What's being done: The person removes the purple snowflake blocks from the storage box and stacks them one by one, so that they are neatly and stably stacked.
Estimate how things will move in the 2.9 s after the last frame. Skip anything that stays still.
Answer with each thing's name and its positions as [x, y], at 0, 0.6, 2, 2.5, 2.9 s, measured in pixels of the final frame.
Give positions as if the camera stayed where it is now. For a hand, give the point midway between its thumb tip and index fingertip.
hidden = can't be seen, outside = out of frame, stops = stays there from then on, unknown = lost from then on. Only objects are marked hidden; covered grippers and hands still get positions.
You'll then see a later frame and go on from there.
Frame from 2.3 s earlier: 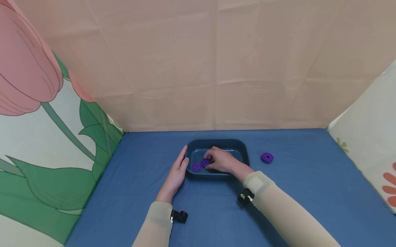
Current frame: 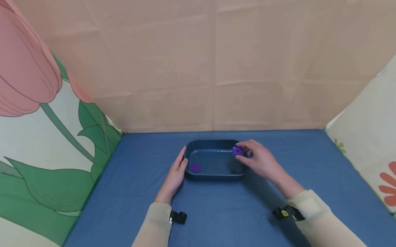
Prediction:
purple snowflake block: hidden [262, 149] [266, 158] stops

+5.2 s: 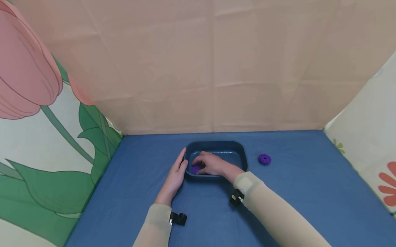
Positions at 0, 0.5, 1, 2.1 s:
purple snowflake block: [196, 169] [196, 169] [196, 165] [201, 160]
right hand: [201, 169] [203, 169] [203, 166] [206, 160]

